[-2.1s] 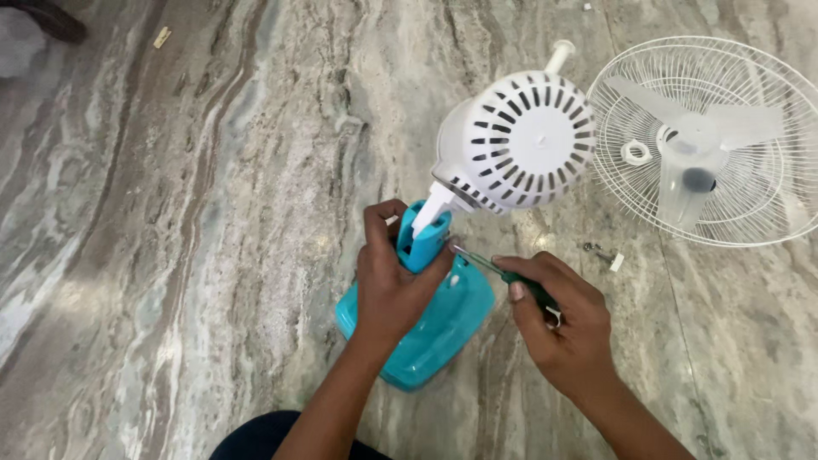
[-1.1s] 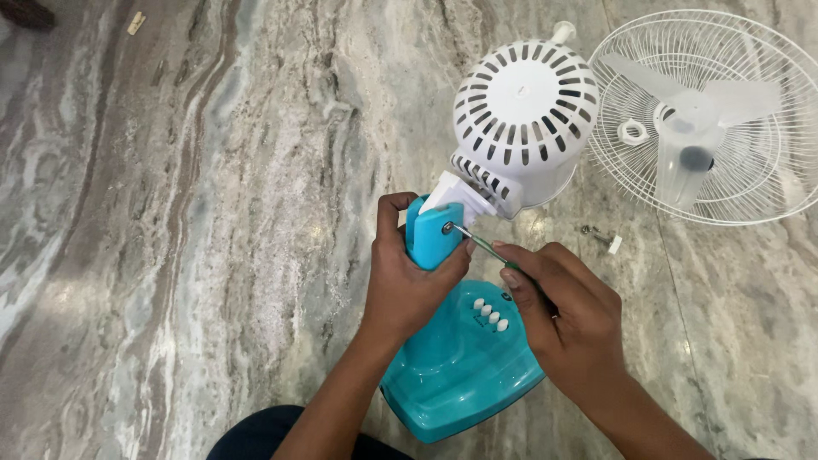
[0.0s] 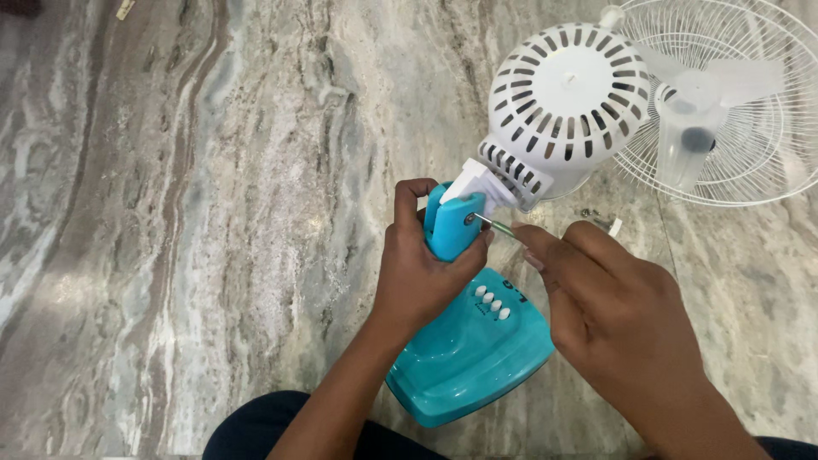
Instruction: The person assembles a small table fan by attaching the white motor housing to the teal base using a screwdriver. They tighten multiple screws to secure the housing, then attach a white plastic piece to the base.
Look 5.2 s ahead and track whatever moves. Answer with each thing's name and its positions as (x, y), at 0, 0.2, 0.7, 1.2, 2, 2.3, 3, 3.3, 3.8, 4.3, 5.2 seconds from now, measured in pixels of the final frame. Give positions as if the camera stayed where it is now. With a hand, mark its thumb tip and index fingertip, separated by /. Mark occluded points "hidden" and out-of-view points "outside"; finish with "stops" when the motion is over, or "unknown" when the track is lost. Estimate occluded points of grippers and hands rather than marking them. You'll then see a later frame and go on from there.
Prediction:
table fan with teal base and white motor housing: (455, 225) (455, 226) (449, 220) (461, 222) (468, 222) (470, 223) (452, 219) (448, 221) (454, 224) (457, 227) (433, 221)
green-handled screwdriver: (501, 227) (504, 230) (500, 248) (487, 229) (490, 226) (493, 226) (541, 248) (517, 228) (497, 231) (502, 241) (520, 259)
left hand: (489, 234)/(438, 187) (487, 236)/(439, 187) (479, 240)/(436, 186) (493, 240)/(439, 185) (496, 240)/(443, 185) (501, 241)/(445, 185) (482, 241)/(435, 185) (482, 241)/(434, 186) (488, 243)/(436, 185) (487, 246)/(436, 186) (469, 237)/(425, 191)
right hand: (556, 277)/(522, 235) (557, 271)/(522, 230) (516, 269)/(498, 240) (524, 272)/(506, 232) (532, 263)/(505, 224) (525, 261)/(510, 228) (539, 264)/(543, 234) (532, 261)/(526, 223) (518, 268)/(510, 229) (512, 264)/(509, 233) (507, 263)/(503, 228)

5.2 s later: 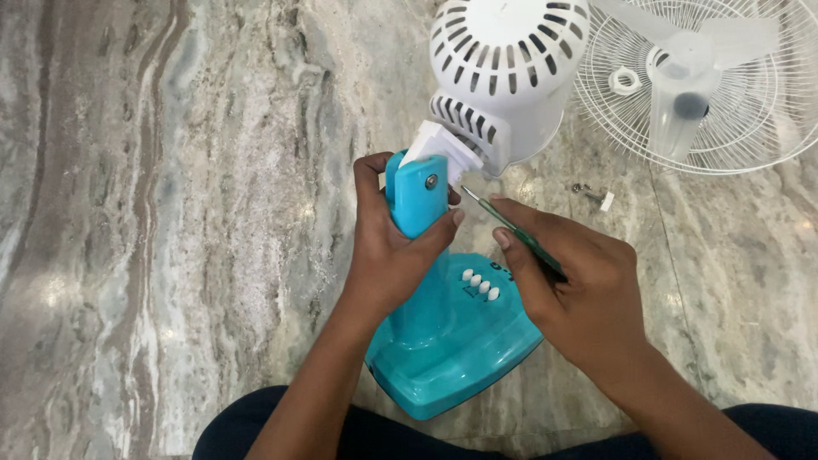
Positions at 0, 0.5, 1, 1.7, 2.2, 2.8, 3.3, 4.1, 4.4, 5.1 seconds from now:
table fan with teal base and white motor housing: (419, 194) (373, 182) (307, 165) (279, 159) (374, 141) (388, 140) (390, 138) (392, 139) stops
green-handled screwdriver: (514, 231) (521, 234) (526, 235) (528, 235) (500, 235) (421, 169) (429, 172) (422, 163) (424, 169) (406, 152)
left hand: (458, 210)/(409, 162) (414, 188)/(359, 155) (339, 161)/(239, 136) (362, 161)/(341, 161) (435, 164)/(403, 161) (439, 167)/(407, 153) (437, 165)/(407, 153) (433, 162)/(405, 153) (435, 169)/(410, 157) (430, 159)/(407, 153)
right hand: (500, 237)/(495, 199) (504, 237)/(499, 204) (514, 246)/(505, 213) (516, 247)/(507, 211) (497, 250)/(485, 212) (428, 187)/(417, 150) (424, 187)/(428, 159) (420, 178)/(431, 164) (420, 185)/(426, 147) (423, 189)/(414, 146)

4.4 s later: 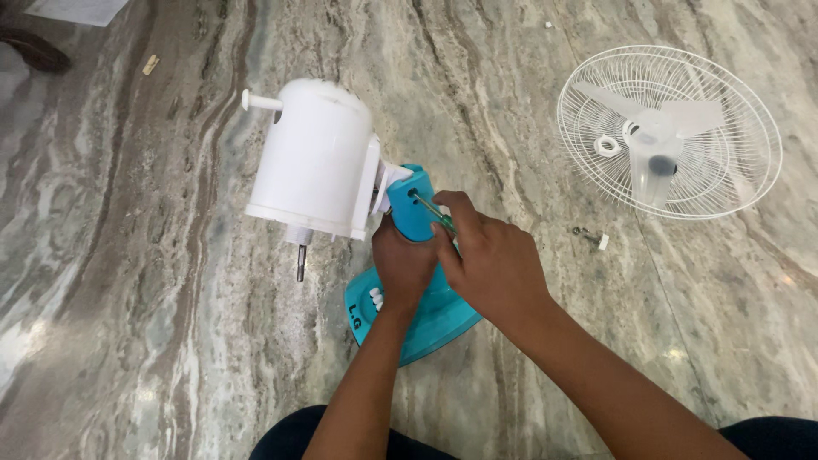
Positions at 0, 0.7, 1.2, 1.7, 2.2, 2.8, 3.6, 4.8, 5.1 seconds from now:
green-handled screwdriver: (441, 218) (428, 207) (433, 211) (430, 211) (425, 207) (435, 216) (447, 223) (431, 214) (440, 219)
right hand: (438, 231)/(442, 204) (441, 234)/(434, 203) (445, 215)/(424, 223) (434, 230)/(441, 219) (434, 221)/(424, 227) (439, 231)/(440, 220) (442, 227)/(448, 210) (438, 233)/(443, 217) (434, 221)/(431, 233)

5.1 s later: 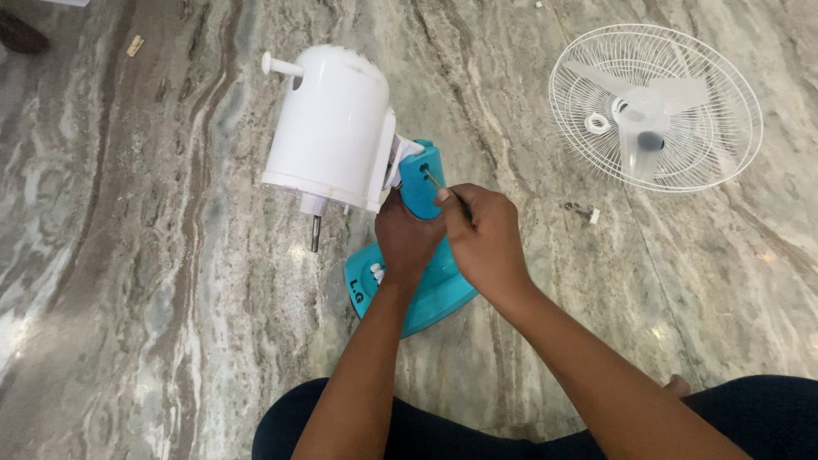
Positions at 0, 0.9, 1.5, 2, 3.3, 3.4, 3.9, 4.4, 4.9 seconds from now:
green-handled screwdriver: (447, 193) (449, 204) (443, 210) (440, 197) (439, 191) (439, 191) (459, 210) (460, 220) (448, 217)
right hand: (442, 194)/(438, 207) (454, 191)/(442, 208) (450, 195)/(432, 214) (441, 212)/(430, 211) (447, 204)/(429, 220) (452, 201)/(432, 216) (464, 202)/(445, 208) (469, 213)/(455, 217) (458, 221)/(452, 221)

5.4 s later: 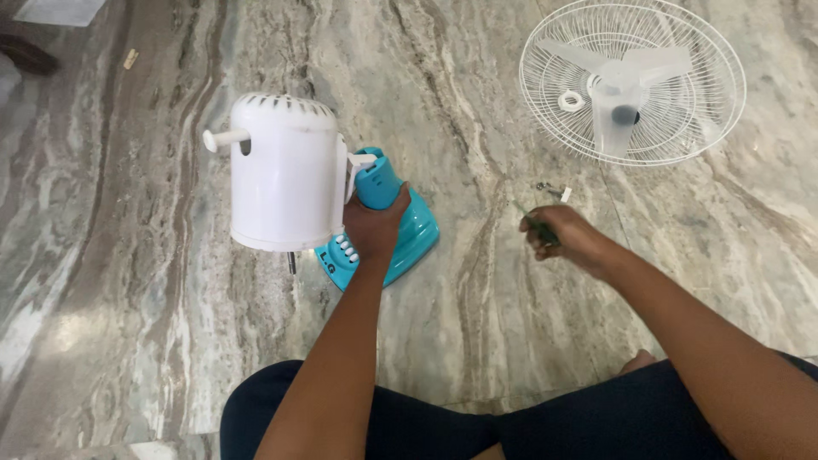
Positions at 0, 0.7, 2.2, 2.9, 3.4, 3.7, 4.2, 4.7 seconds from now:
table fan with teal base and white motor housing: (376, 179) (367, 177) (396, 221) (408, 240) (417, 238) (405, 234) (400, 237) (384, 228)
green-handled screwdriver: (541, 229) (558, 192) (443, 251) (442, 256) (461, 240) (456, 234) (483, 203) (481, 221)
white plastic knob with metal bolt: (565, 194) (559, 204) (415, 262) (405, 272) (425, 265) (424, 255) (445, 211) (478, 229)
left hand: (409, 186)/(382, 184) (401, 182)/(385, 185) (345, 211)/(300, 139) (378, 250)/(388, 145) (397, 222)/(381, 109) (374, 201)/(334, 109) (365, 194)/(302, 96) (337, 182)/(282, 117)
right hand: (534, 213)/(527, 234) (553, 215)/(560, 196) (412, 274)/(417, 254) (409, 281)/(396, 260) (428, 277)/(412, 254) (424, 274)/(414, 248) (439, 232)/(444, 216) (473, 237)/(476, 217)

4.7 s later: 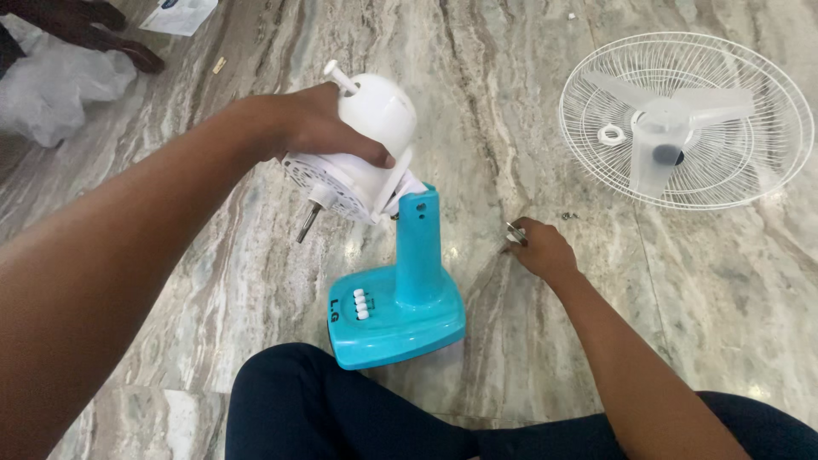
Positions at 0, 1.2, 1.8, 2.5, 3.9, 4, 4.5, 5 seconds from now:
table fan with teal base and white motor housing: (418, 215) (418, 230) (414, 233) (417, 232) (445, 209) (444, 209) (445, 202) (411, 174)
green-handled screwdriver: (518, 231) hidden hidden hidden hidden hidden hidden (467, 197)
left hand: (382, 166)/(346, 115) (354, 235)/(344, 161) (367, 214)/(354, 139) (371, 199)/(364, 119) (362, 239)/(323, 234) (405, 246)/(368, 233) (470, 204)/(450, 197) (431, 178)/(411, 183)
right hand: (508, 246)/(513, 227) (409, 263)/(429, 208) (408, 266)/(426, 209) (409, 264)/(427, 210) (435, 241)/(463, 190) (434, 241)/(462, 190) (435, 227)/(463, 189) (469, 210)/(457, 179)

